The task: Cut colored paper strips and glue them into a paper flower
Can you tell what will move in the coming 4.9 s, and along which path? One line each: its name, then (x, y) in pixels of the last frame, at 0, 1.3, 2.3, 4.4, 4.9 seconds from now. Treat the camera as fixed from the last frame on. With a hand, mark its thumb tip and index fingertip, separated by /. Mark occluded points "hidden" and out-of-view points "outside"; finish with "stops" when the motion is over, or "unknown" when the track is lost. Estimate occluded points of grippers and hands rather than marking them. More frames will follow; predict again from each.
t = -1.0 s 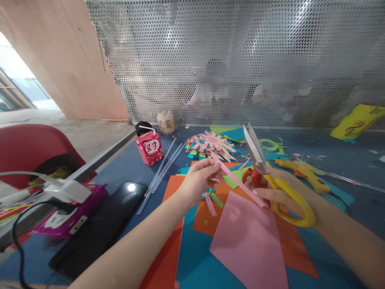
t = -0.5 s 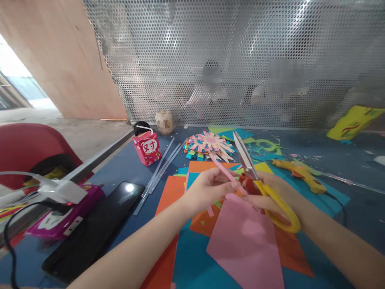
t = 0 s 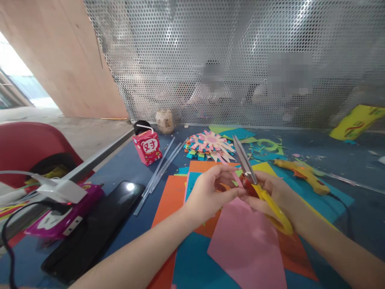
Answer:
yellow-handled scissors: (256, 185) hidden (260, 190) hidden (262, 204)
pink paper strip: (237, 179) (215, 169) (218, 172) (216, 174) (220, 173)
left hand: (245, 191)/(239, 176) (219, 171)/(223, 158) (224, 177)/(222, 179) (221, 171)/(223, 168) (225, 176)/(227, 173)

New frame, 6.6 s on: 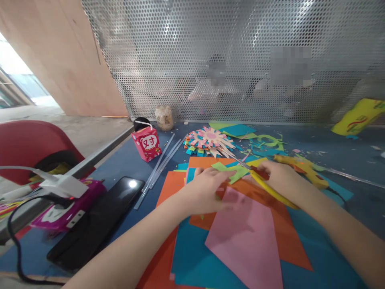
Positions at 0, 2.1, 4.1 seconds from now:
pink paper sheet: (245, 237) (199, 139) (196, 135)
left hand: (238, 208)/(240, 176) (196, 145)/(195, 140) (196, 144)/(194, 140)

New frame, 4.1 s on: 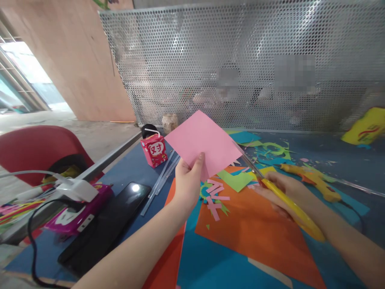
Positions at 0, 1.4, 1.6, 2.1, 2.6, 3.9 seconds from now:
pink paper sheet: (203, 144) (210, 148) (211, 148) (214, 151) (218, 154) (225, 159)
left hand: (203, 152)/(201, 147) (207, 156)/(208, 155) (209, 157)/(209, 155) (211, 157)/(211, 156) (215, 159)/(215, 159) (221, 164)/(220, 163)

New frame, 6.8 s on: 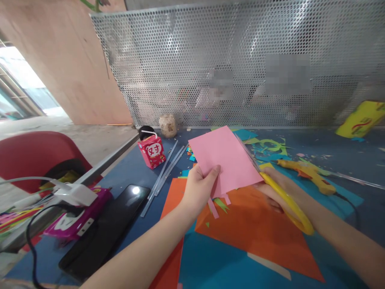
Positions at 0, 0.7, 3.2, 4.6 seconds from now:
yellow-handled scissors: (268, 178) (267, 178) (281, 167) (255, 143)
pink paper sheet: (225, 160) (225, 160) (205, 151) (202, 150)
left hand: (221, 165)/(220, 166) (220, 165)/(220, 168) (208, 157)/(205, 156) (200, 156)/(201, 154)
right hand: (247, 179)/(257, 184) (248, 180)/(255, 182) (263, 162)/(279, 161) (243, 142)/(243, 140)

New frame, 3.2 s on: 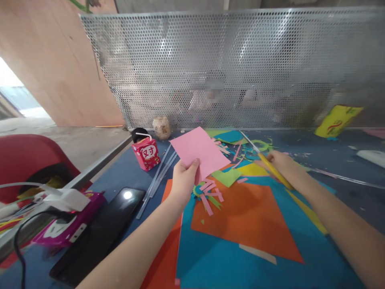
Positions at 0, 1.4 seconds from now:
yellow-handled scissors: (269, 165) (246, 144)
right hand: (253, 162)/(267, 161) (234, 144)/(235, 142)

